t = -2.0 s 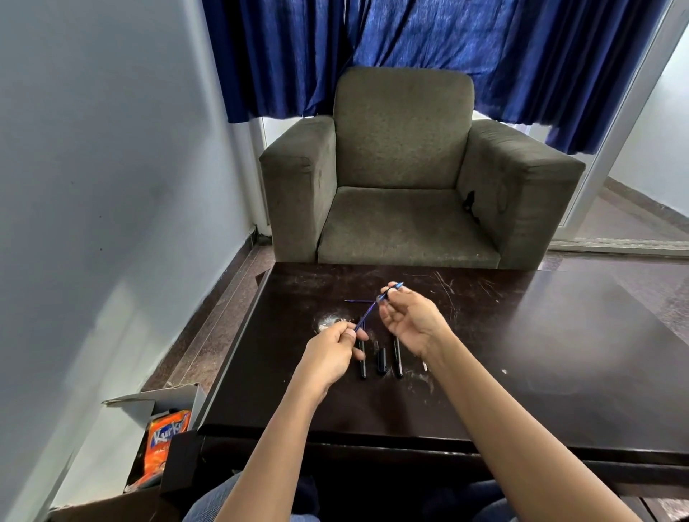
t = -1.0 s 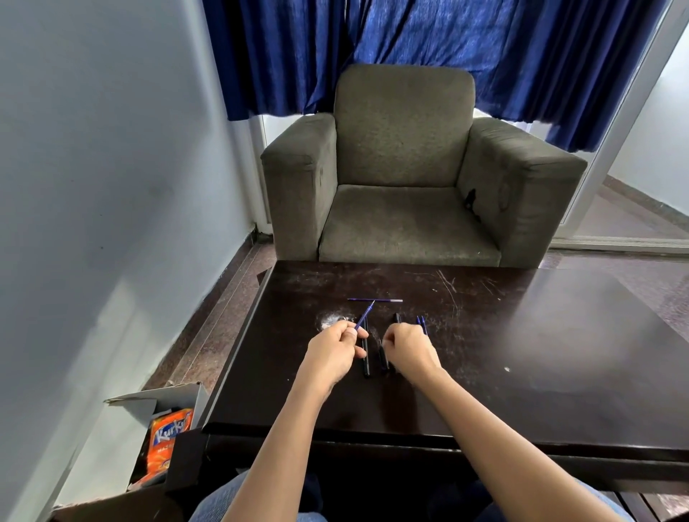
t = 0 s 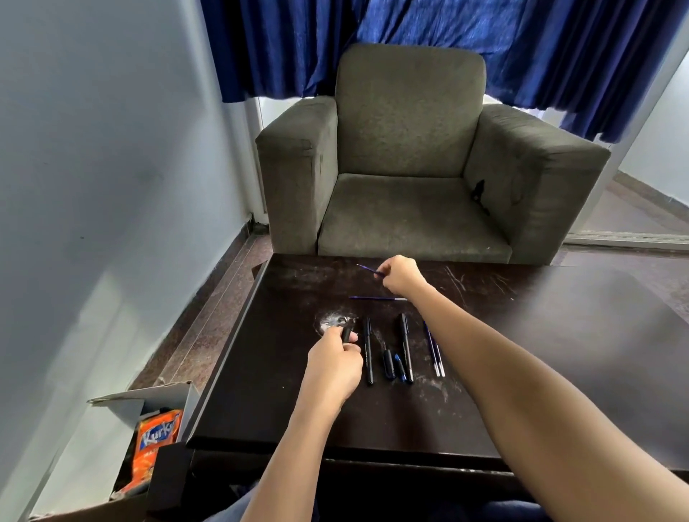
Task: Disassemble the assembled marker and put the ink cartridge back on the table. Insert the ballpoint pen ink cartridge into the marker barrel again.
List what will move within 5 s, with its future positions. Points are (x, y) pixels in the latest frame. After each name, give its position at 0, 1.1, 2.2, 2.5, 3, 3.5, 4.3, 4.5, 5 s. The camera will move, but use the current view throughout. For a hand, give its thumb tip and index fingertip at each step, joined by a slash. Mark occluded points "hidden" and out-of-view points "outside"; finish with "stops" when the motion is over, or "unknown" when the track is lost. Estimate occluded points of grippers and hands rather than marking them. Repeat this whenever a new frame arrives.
blue ink cartridge: (378, 272) (368, 294) (367, 293) (368, 294) (380, 302) stops
blue ink cartridge: (438, 351) (438, 351) (438, 351) (438, 351) (438, 351) (439, 347) (436, 279) (410, 291) (396, 293)
left hand: (345, 342)/(357, 333) (345, 339)/(361, 331) (345, 338)/(359, 330) (346, 340)/(360, 332) (340, 339)/(360, 333) (344, 341)/(369, 336) (346, 341)/(371, 342) (349, 338)/(372, 338) (348, 336)/(372, 336)
right hand: (385, 281)/(374, 280) (383, 294)/(371, 290) (378, 292)/(371, 291) (380, 293)/(372, 290) (430, 305)/(428, 302) (432, 349)/(445, 349) (431, 282)/(422, 288) (404, 287)/(399, 292) (390, 291)/(387, 300)

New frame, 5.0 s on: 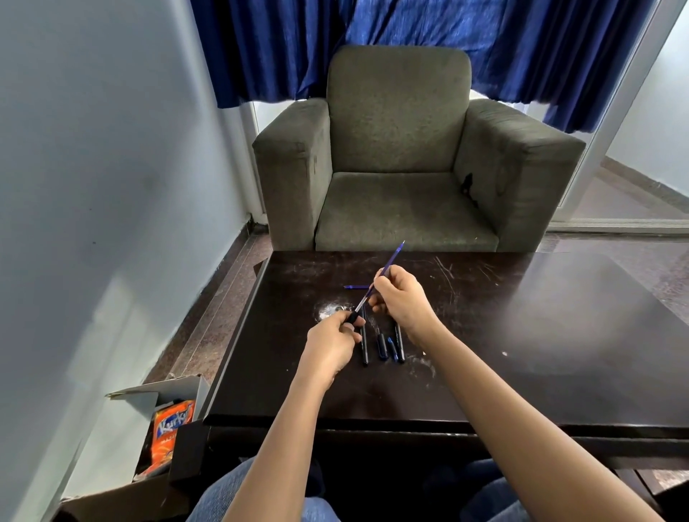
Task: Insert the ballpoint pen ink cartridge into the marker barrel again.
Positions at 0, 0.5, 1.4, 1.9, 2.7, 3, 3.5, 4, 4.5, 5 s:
black pen grip with blue tip: (392, 349) (392, 349) (381, 341) (383, 284) (376, 276) (363, 287) (357, 286) (359, 286) stops
blue ink cartridge: (380, 278) (364, 292) (361, 297) (362, 297) (364, 297) hidden hidden hidden hidden hidden
left hand: (342, 320)/(363, 318) (341, 316)/(363, 317) (341, 315)/(361, 315) (341, 315)/(361, 316) (343, 315)/(361, 314) (344, 309)/(355, 315) (345, 306)/(344, 313) (346, 303)/(346, 314) (336, 296)/(353, 318) (351, 305)/(345, 307)
right hand: (378, 278)/(376, 286) (396, 308)/(383, 308) (386, 339)/(392, 331) (382, 287)/(380, 292) (371, 280)/(367, 274) (358, 289)/(354, 286) (352, 289)/(351, 290) (352, 286)/(356, 290) stops

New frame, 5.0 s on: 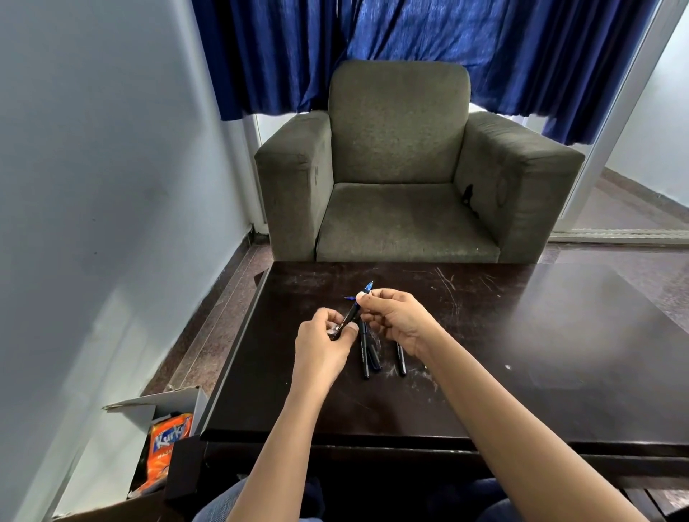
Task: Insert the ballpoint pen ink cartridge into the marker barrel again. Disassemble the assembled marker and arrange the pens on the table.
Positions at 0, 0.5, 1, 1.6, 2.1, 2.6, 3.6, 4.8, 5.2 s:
black pen barrel: (344, 322) (346, 319) (349, 317) (345, 317) (346, 322) (342, 323) (359, 334) (336, 322) (378, 346)
black pen cap: (374, 358) (374, 358) (374, 358) (374, 358) (374, 358) (372, 341) (374, 322) (326, 287) (375, 328)
left hand: (351, 318)/(345, 320) (348, 311)/(347, 324) (343, 316)/(362, 327) (338, 315)/(345, 331) (334, 329)/(348, 344) (332, 327)/(345, 343) (350, 330)/(360, 343) (331, 317)/(345, 311) (343, 320)/(342, 320)
right hand: (353, 295)/(360, 300) (350, 295)/(357, 300) (356, 295)/(348, 294) (350, 295)/(351, 306) (381, 344)/(374, 336) (380, 342)/(383, 337) (377, 309)/(372, 319) (342, 350)/(345, 339) (386, 361)/(384, 354)

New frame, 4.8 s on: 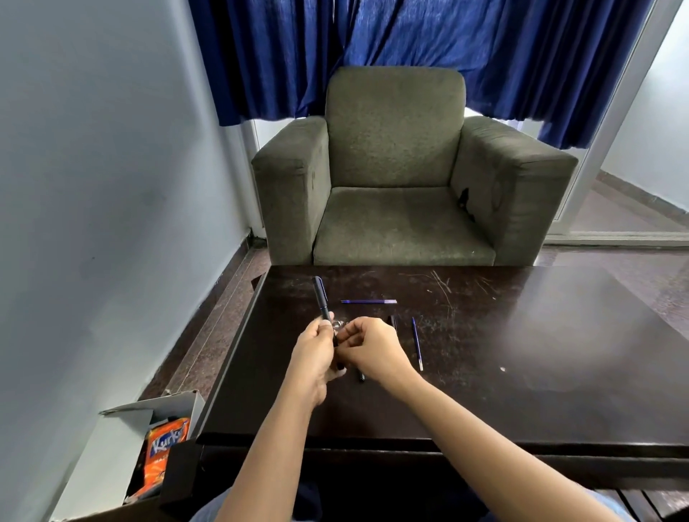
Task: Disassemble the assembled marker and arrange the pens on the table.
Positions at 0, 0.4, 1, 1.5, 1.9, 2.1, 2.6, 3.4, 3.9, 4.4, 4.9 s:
black pen barrel: (328, 325) (372, 349) (377, 345) (381, 343) (381, 344) (380, 343) (381, 349) (382, 365) stops
black pen cap: (320, 291) (369, 331) (378, 327) stops
black pen barrel: (362, 376) (362, 376) (362, 376) (362, 376) (362, 376) (362, 376) (355, 354) (301, 334) (336, 331) (332, 325) (323, 334)
black pen cap: (357, 328) (357, 328) (357, 328) (357, 328) (357, 328) (357, 328) (357, 328) (304, 306) (353, 322) (356, 306) (360, 350)
left hand: (326, 320)/(340, 314) (338, 323)/(337, 323) (339, 321)/(337, 326) (340, 321)/(340, 328) (340, 321)/(341, 328) (339, 321)/(341, 329) (339, 321)/(341, 329) (309, 310)/(307, 315) (338, 323)/(342, 345) (350, 314)/(346, 333) (331, 328)/(344, 334)
right hand: (336, 353)/(340, 342) (381, 364)/(379, 357) (388, 363)/(384, 357) (395, 361)/(389, 353) (395, 362)/(390, 353) (396, 363)/(390, 354) (371, 345)/(375, 346) (323, 367)/(321, 377) (343, 310)/(348, 333) (351, 305)/(343, 313) (369, 351)/(361, 350)

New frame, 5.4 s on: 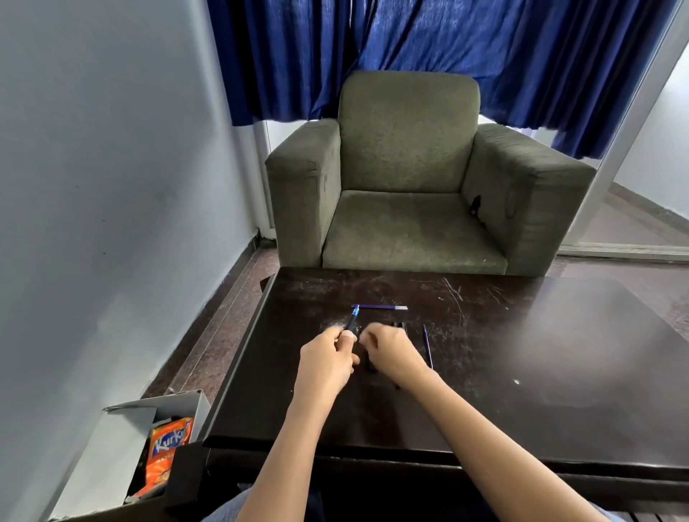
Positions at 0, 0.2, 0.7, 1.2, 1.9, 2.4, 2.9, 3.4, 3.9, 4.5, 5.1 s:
black pen barrel: (344, 335) (346, 329) (362, 336) (360, 350) (362, 337) (365, 346) (355, 334) (353, 334) (354, 337) stops
black pen grip with blue tip: (353, 316) (354, 309) (376, 312) (378, 307) (378, 314) (385, 308) (365, 307) (360, 314) (361, 314) (361, 315) (394, 295)
left hand: (342, 326)/(350, 332) (347, 319)/(356, 335) (363, 324)/(372, 353) (368, 320)/(372, 347) (359, 326)/(366, 345) (372, 322)/(374, 348) (354, 320)/(369, 345) (349, 324)/(365, 349) (349, 325)/(364, 350) (349, 326)/(363, 347) (350, 332)/(368, 340)
right hand: (365, 331)/(364, 341) (364, 292)/(366, 344) (361, 316)/(373, 347) (364, 304)/(367, 337) (354, 303)/(385, 336) (368, 314)/(374, 338) (350, 301)/(362, 327) (358, 320)/(349, 308) (349, 319)/(348, 319) (354, 318)/(345, 315) (387, 298)/(389, 291)

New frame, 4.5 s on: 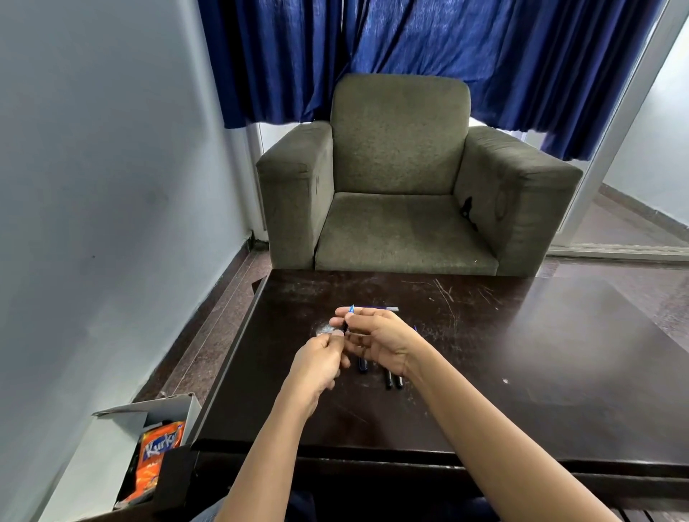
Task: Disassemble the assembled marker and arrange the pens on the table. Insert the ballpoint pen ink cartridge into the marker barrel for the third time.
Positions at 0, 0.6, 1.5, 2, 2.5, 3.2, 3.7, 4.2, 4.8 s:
black pen grip with blue tip: (349, 316) (383, 296) (375, 363) stops
blue ink cartridge: hidden (355, 321) (328, 321) (346, 294) (358, 293) (347, 301) (346, 301) (347, 300) (350, 306)
left hand: (337, 327)/(351, 348) (338, 333)/(356, 341) (325, 333)/(343, 340) (331, 341)/(347, 348) (338, 338)/(354, 343) (343, 339)/(354, 338) (345, 340)/(349, 336) (346, 338)/(350, 334) (340, 336)/(355, 338)
right hand: (342, 319)/(334, 316) (376, 299)/(378, 292) (358, 325)/(357, 336) (366, 290)/(360, 285) (381, 297)/(372, 296) (360, 311)/(359, 304) (361, 306)/(363, 304) (360, 299)/(364, 301) (411, 355)/(428, 350)

